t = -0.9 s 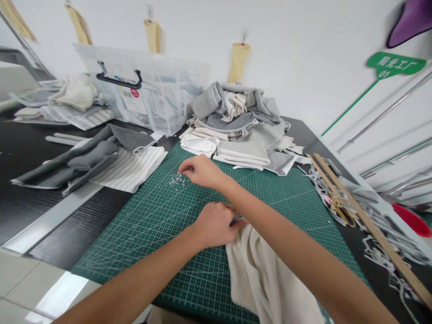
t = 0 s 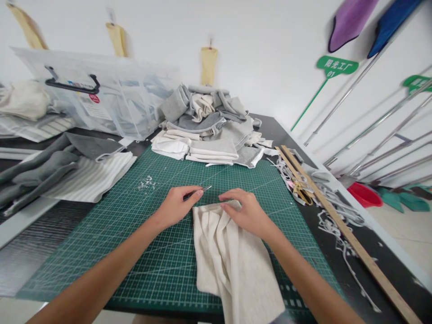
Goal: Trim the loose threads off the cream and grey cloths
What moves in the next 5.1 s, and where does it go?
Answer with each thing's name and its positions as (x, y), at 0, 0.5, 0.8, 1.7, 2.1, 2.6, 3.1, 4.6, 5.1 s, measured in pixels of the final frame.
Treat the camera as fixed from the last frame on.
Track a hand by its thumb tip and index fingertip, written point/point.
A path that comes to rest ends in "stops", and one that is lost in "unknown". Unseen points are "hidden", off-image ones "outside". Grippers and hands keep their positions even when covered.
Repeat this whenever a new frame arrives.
blue-handled thread snips: (198, 192) (196, 195) (196, 202) (195, 213) stops
left hand: (203, 192)/(205, 190) (203, 196)/(206, 192) (203, 204)/(207, 200) (203, 219)/(212, 210) (203, 219)/(211, 212) (203, 218)/(210, 213) (203, 217)/(210, 214) (205, 217)/(210, 214) (203, 215)/(209, 211)
right hand: (222, 205)/(217, 201) (213, 218)/(211, 220) (210, 218)/(210, 221) (213, 219)/(214, 218) (213, 219)/(215, 217) stops

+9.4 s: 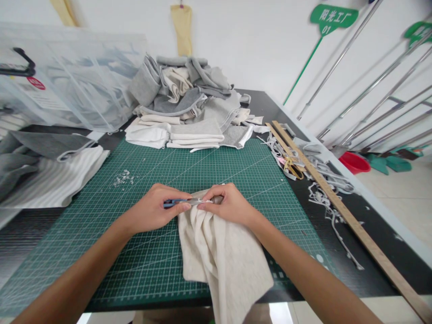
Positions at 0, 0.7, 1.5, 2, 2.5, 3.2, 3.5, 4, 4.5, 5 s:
blue-handled thread snips: (182, 202) (182, 203) (182, 202) (178, 199) (127, 175) (80, 183) (123, 184) (179, 196) (182, 200) (183, 201)
left hand: (190, 206)/(194, 200) (189, 207)/(198, 199) (190, 205)/(198, 200) (186, 203)/(192, 199) (137, 178)/(138, 170) (92, 185)/(82, 187) (135, 190)/(134, 174) (186, 204)/(194, 197) (188, 208)/(194, 201) (191, 207)/(196, 202)

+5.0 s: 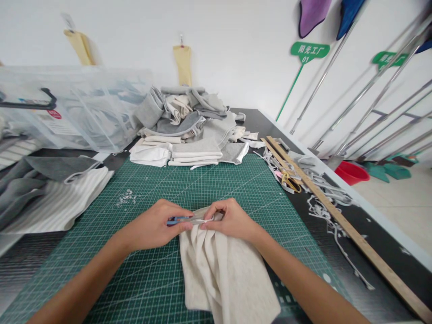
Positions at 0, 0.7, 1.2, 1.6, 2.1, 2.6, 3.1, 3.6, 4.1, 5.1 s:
blue-handled thread snips: (185, 220) (185, 220) (186, 220) (186, 220) (184, 219) (174, 208) (173, 202) (173, 204) (173, 203) (180, 209)
cream cloth: (227, 266) (227, 266) (227, 266) (226, 266) (226, 266) (226, 265) (227, 265) (231, 263) (230, 262) (226, 254)
left hand: (193, 226)/(198, 220) (193, 225)/(198, 220) (192, 224)/(200, 218) (193, 223)/(201, 218) (192, 221)/(199, 218) (181, 212)/(187, 206) (181, 205)/(185, 200) (180, 207)/(185, 204) (179, 206)/(184, 202) (184, 210)/(184, 207)
right hand: (200, 228)/(206, 224) (201, 227)/(207, 223) (200, 228)/(207, 224) (200, 227)/(207, 223) (200, 228)/(207, 223) (201, 227)/(206, 222) (202, 223)/(195, 219) (194, 238)/(192, 234) (196, 232)/(194, 243) (123, 192)/(120, 195)

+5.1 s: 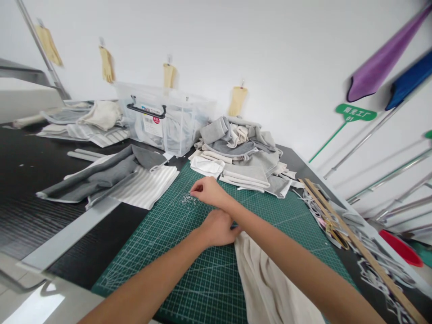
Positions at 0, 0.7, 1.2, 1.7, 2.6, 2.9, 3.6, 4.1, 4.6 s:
blue-handled thread snips: (236, 225) (239, 218) (242, 209) (239, 210) (233, 222) (237, 223) (240, 219) (238, 217) (244, 227)
left hand: (241, 227)/(238, 223) (246, 219)/(242, 223) (242, 208)/(241, 216) (241, 207)/(239, 216) (246, 233)/(238, 234) (250, 238)/(241, 241) (254, 230)/(247, 238) (250, 221)/(248, 214) (247, 230)/(255, 222)
right hand: (193, 194)/(190, 195) (262, 194)/(256, 190) (266, 230)/(258, 226) (244, 243)/(237, 231) (251, 249)/(248, 245) (254, 244)/(252, 243) (256, 238)/(253, 244) (260, 231)/(257, 236) (260, 232)/(259, 235)

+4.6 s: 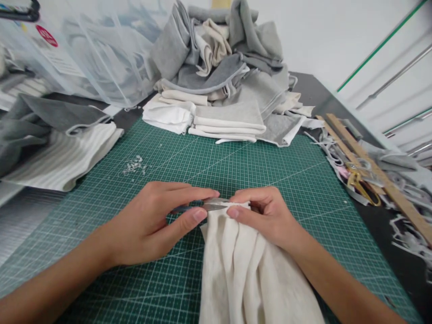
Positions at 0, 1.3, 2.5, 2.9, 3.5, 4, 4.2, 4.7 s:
blue-handled thread snips: (197, 206) (204, 208) (205, 210) stops
cream cloth: (251, 270) (258, 290) (262, 298) (262, 300) (264, 303) stops
left hand: (201, 212)/(220, 195) (206, 215)/(218, 199) (211, 218)/(219, 203) (211, 217)/(219, 207) stops
right hand: (226, 211)/(225, 216) (226, 216)/(223, 216) (226, 220)/(224, 217) (226, 224)/(224, 217) stops

